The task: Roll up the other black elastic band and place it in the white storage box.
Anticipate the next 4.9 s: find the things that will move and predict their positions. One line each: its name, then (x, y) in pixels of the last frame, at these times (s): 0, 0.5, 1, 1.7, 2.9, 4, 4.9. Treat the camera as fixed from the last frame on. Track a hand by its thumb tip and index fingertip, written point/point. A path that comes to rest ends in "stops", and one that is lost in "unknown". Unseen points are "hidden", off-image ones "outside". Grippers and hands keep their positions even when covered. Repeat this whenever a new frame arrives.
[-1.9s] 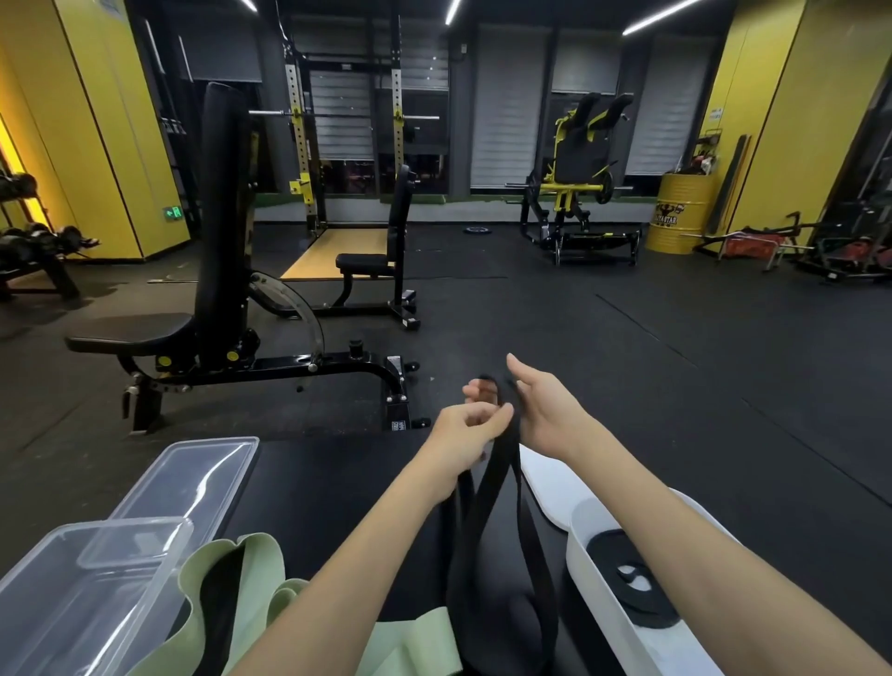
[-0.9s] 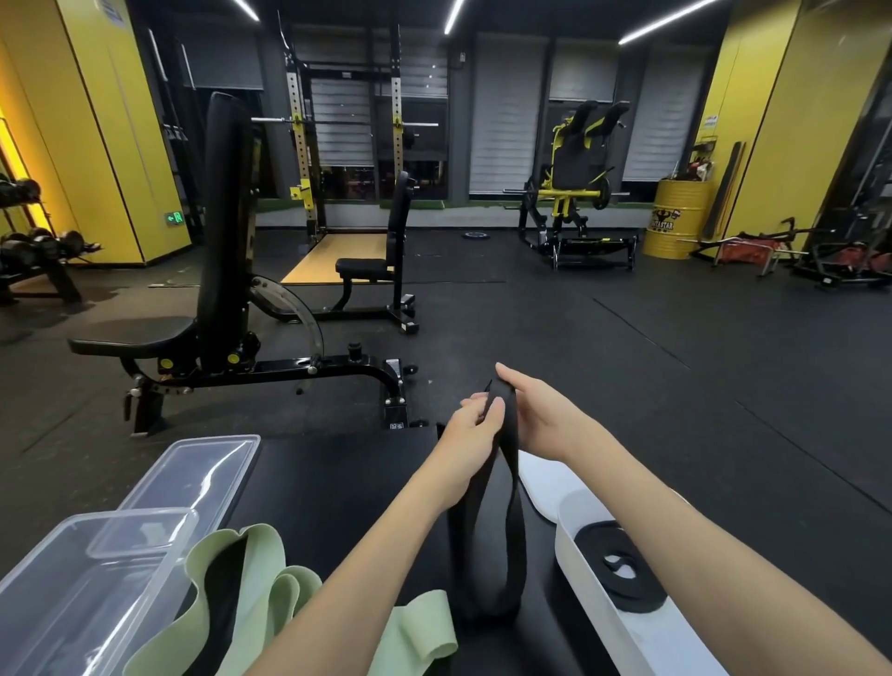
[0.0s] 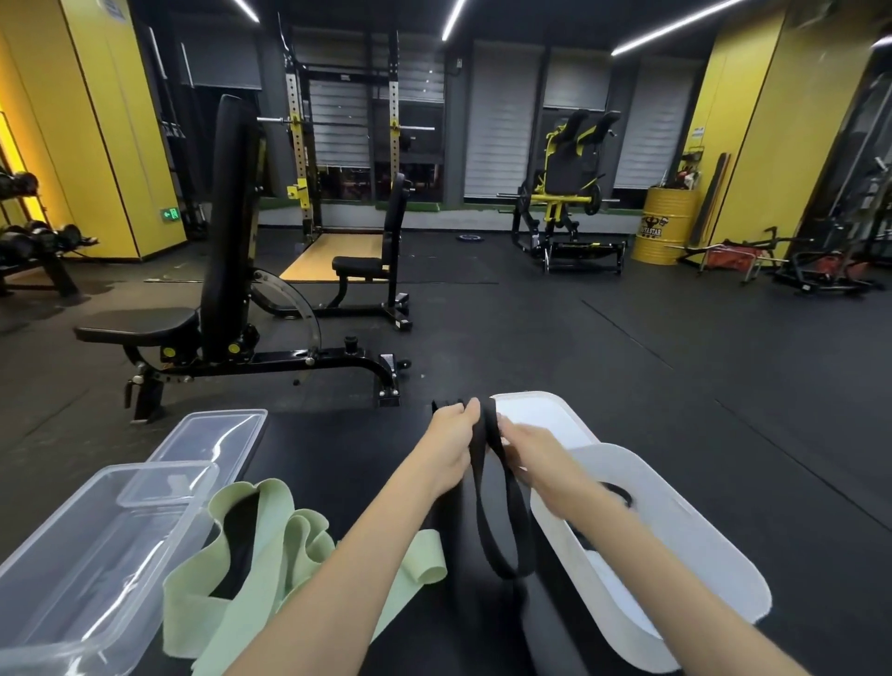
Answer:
black elastic band: (488, 443) (481, 502) (472, 512) (497, 556) outside outside outside
left hand: (476, 404)/(491, 421) (447, 397)/(465, 406) (434, 398)/(457, 402) (471, 465)/(477, 468) outside outside outside
right hand: (488, 413)/(481, 448) (490, 584)/(481, 579) (535, 609)/(516, 572) (541, 647)/(530, 629) outside outside outside/(456, 672)

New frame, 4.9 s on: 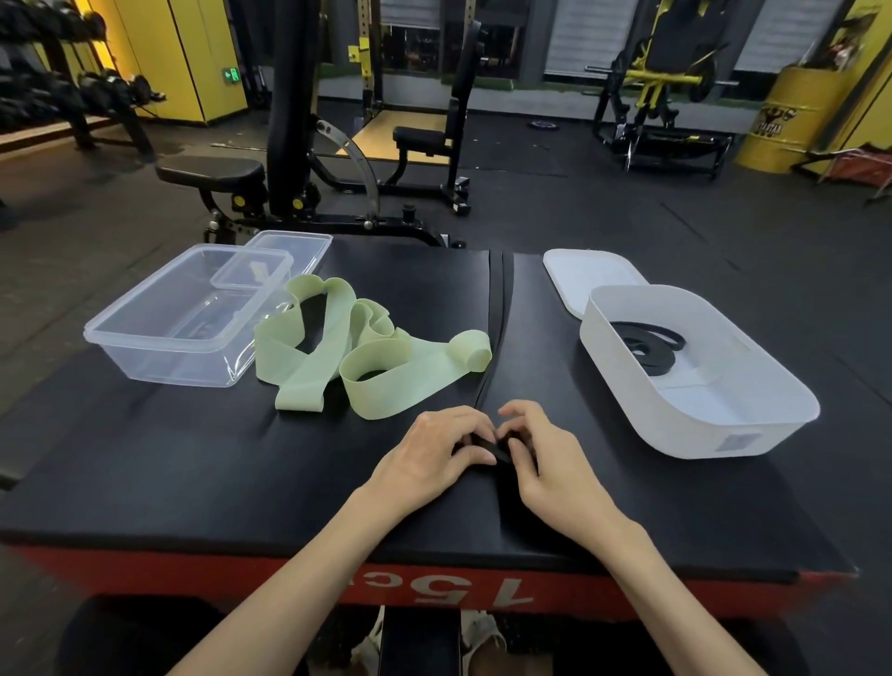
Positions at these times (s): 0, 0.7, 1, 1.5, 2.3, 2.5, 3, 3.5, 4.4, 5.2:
black elastic band: (498, 446) (499, 452) (500, 451) (503, 440) (496, 437) (480, 421) (473, 425) (473, 421) stops
left hand: (493, 454)/(492, 440) (493, 457)/(509, 436) (496, 460)/(504, 440) (499, 454)/(494, 434) (501, 453)/(494, 434) (482, 436)/(473, 413) (478, 437)/(480, 410) (482, 427)/(469, 401) (476, 442)/(465, 409) (486, 438)/(483, 393)
right hand: (510, 442)/(497, 416) (517, 440)/(531, 429) (503, 410)/(473, 395) (517, 418)/(515, 420) (512, 441)/(527, 451) (493, 424)/(510, 433) (497, 433)/(490, 422) (513, 440)/(507, 425) (499, 452)/(496, 424) (501, 425)/(485, 400)

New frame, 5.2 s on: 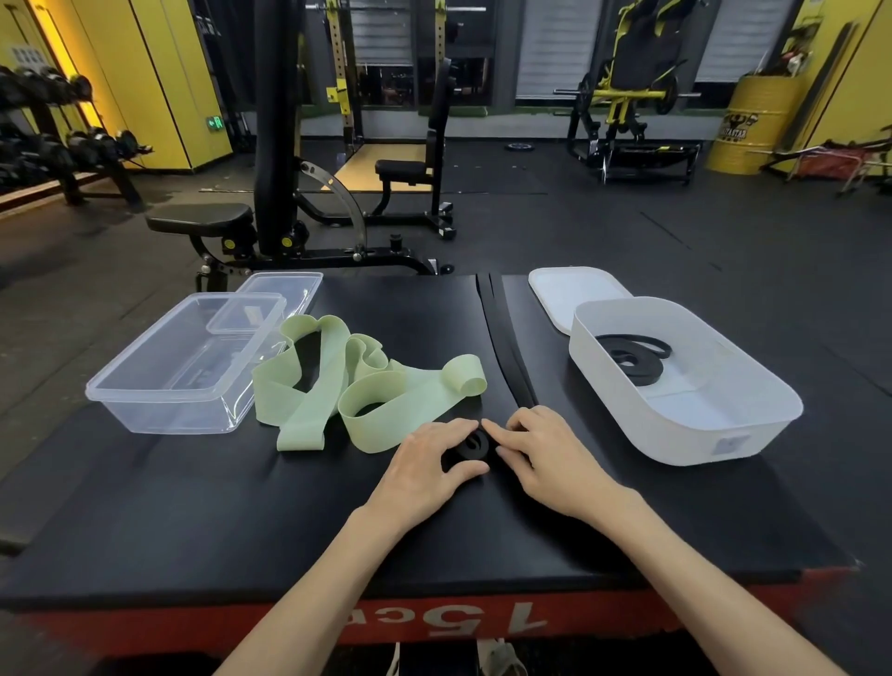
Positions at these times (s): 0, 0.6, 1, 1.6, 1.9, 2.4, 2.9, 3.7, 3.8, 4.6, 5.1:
black elastic band: (475, 443) (476, 444) (475, 443) (479, 444) (481, 442) (480, 447) (481, 447) (493, 444) (492, 445) (468, 450) (459, 452)
right hand: (499, 449)/(482, 424) (520, 445)/(522, 439) (500, 459)/(509, 476) (541, 462)/(519, 429) (532, 444)/(516, 433) (528, 439)/(521, 438) (526, 435)/(521, 436) (520, 441)/(521, 448) (513, 447)/(518, 457) (501, 465)/(489, 442) (485, 457)/(497, 471)

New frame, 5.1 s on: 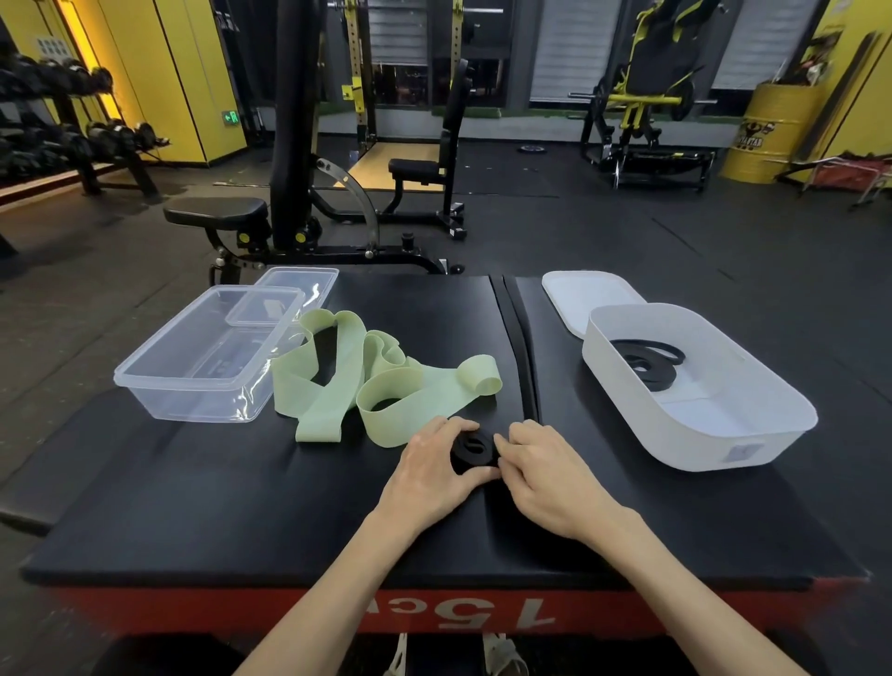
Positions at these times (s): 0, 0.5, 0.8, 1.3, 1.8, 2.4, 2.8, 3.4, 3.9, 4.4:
left hand: (496, 464)/(478, 421) (471, 469)/(476, 422) (473, 469)/(491, 423) (485, 460)/(479, 413) (488, 464)/(488, 425) (501, 467)/(485, 427) (502, 470)/(477, 428) (503, 494)/(474, 444) (507, 485)/(451, 440) (492, 485)/(454, 443)
right hand: (500, 455)/(511, 469) (478, 458)/(505, 462) (503, 464)/(495, 437) (527, 463)/(518, 439) (534, 477)/(516, 435) (555, 484)/(517, 440) (515, 479)/(512, 464) (515, 483)/(509, 454) (504, 462)/(486, 432) (472, 466)/(482, 417)

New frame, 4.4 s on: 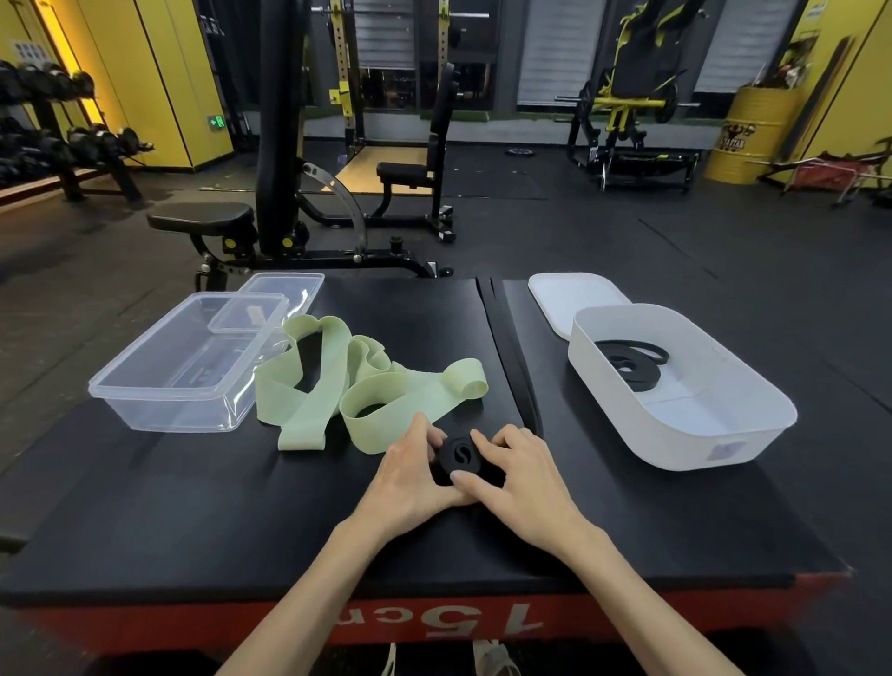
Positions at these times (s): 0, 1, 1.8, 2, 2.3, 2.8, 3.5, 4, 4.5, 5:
left hand: (478, 490)/(440, 448) (474, 484)/(467, 427) (468, 479)/(458, 426) (458, 480)/(457, 426) (463, 499)/(490, 435) (476, 480)/(474, 422) (480, 467)/(460, 415) (467, 470)/(451, 422) (489, 477)/(455, 429) (466, 479)/(462, 416)
right hand: (456, 472)/(468, 421) (512, 460)/(500, 440) (458, 462)/(493, 481) (450, 469)/(491, 494) (461, 471)/(490, 477) (520, 465)/(513, 460) (490, 481)/(490, 470) (517, 497)/(505, 461) (510, 491)/(498, 462) (503, 492)/(495, 465)

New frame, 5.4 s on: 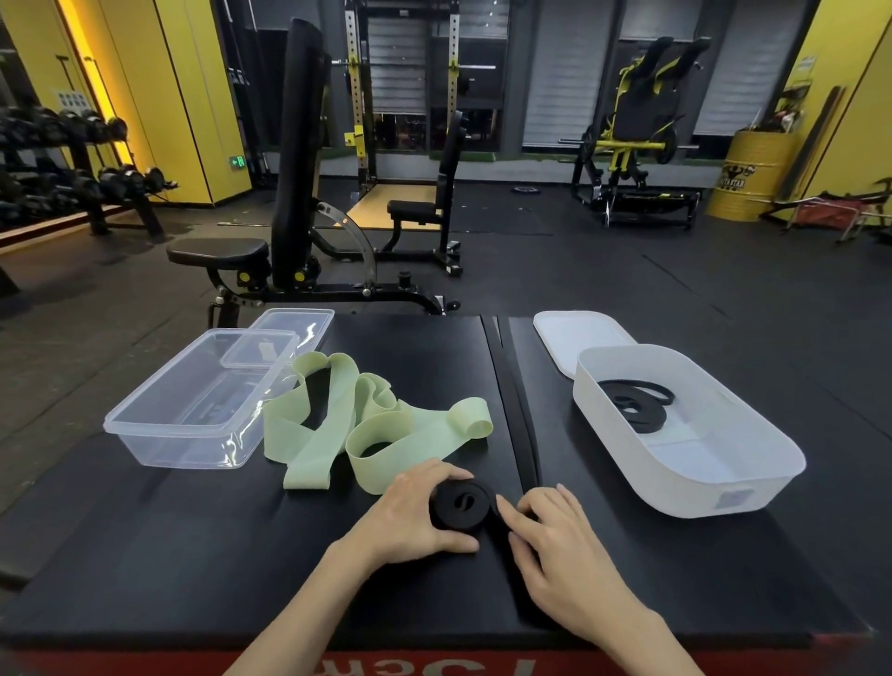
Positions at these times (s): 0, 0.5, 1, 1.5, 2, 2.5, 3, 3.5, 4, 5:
left hand: (478, 544)/(474, 474) (489, 524)/(457, 472) (464, 557)/(453, 473) (466, 538)/(476, 468) (476, 534)/(464, 466) (482, 533)/(461, 463) (463, 540)/(479, 471) (484, 537)/(461, 470) (490, 539)/(479, 471) (488, 533)/(453, 477)
right hand: (518, 533)/(497, 504) (497, 532)/(497, 524) (451, 523)/(487, 505) (522, 517)/(502, 497) (513, 525)/(505, 506) (512, 556)/(495, 507) (522, 535)/(495, 500) (501, 549)/(488, 506) (518, 540)/(483, 499) (488, 534)/(464, 501)

